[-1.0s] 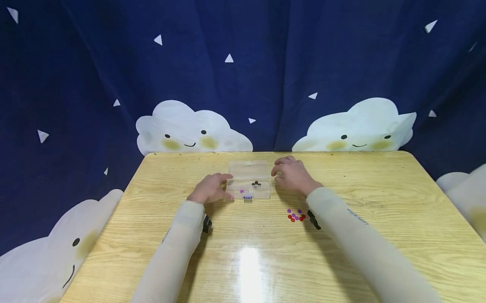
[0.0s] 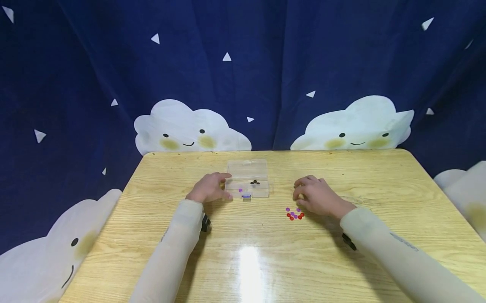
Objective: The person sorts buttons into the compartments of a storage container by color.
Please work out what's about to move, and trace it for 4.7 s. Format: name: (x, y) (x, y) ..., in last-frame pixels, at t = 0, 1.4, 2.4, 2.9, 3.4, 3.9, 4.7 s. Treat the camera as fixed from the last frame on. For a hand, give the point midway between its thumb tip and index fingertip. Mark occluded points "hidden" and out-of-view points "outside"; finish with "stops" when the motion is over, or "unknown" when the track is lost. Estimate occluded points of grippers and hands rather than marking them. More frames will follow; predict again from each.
right hand: (297, 201) (302, 209) (300, 209) (299, 208) (295, 200) (292, 193) (291, 183)

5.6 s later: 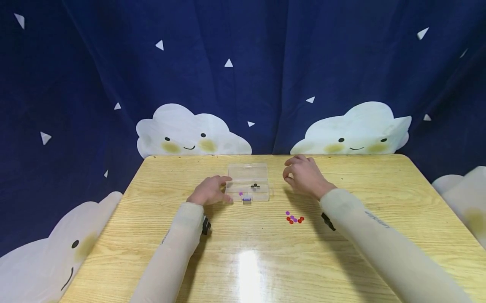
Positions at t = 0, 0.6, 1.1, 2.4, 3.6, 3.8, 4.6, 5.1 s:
right hand: (287, 178) (271, 178) (259, 179) (239, 188) (238, 189) (238, 189) (242, 185) (261, 179)

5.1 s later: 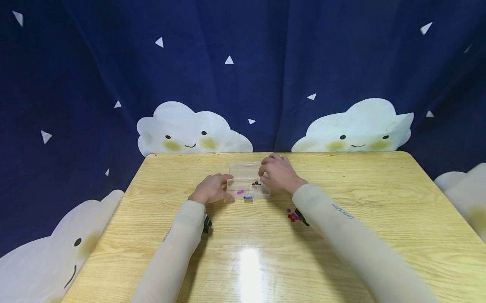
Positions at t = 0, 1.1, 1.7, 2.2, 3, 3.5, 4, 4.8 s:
right hand: (262, 177) (287, 196) (289, 208) (289, 210) (288, 211) (290, 211) stops

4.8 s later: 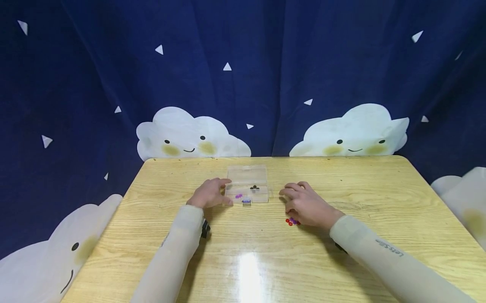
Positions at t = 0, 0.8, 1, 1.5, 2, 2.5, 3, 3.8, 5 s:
right hand: (289, 213) (287, 195) (285, 192) (279, 187) (271, 182) (262, 182) (247, 186) (239, 191) (242, 191)

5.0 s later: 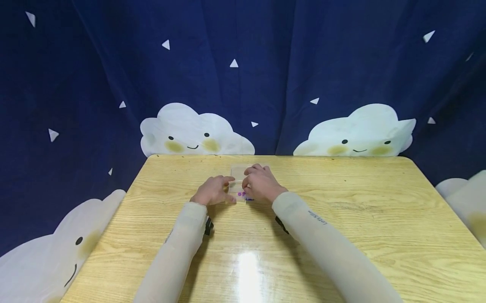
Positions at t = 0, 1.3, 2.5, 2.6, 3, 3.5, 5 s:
right hand: (245, 189) (280, 183) (297, 215) (296, 217) stops

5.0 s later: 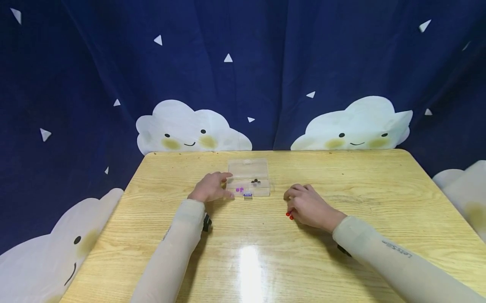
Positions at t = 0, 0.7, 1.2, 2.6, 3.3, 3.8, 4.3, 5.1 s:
right hand: (292, 212) (293, 212) (293, 207) (293, 177) (282, 173) (262, 177) (242, 184) (238, 187)

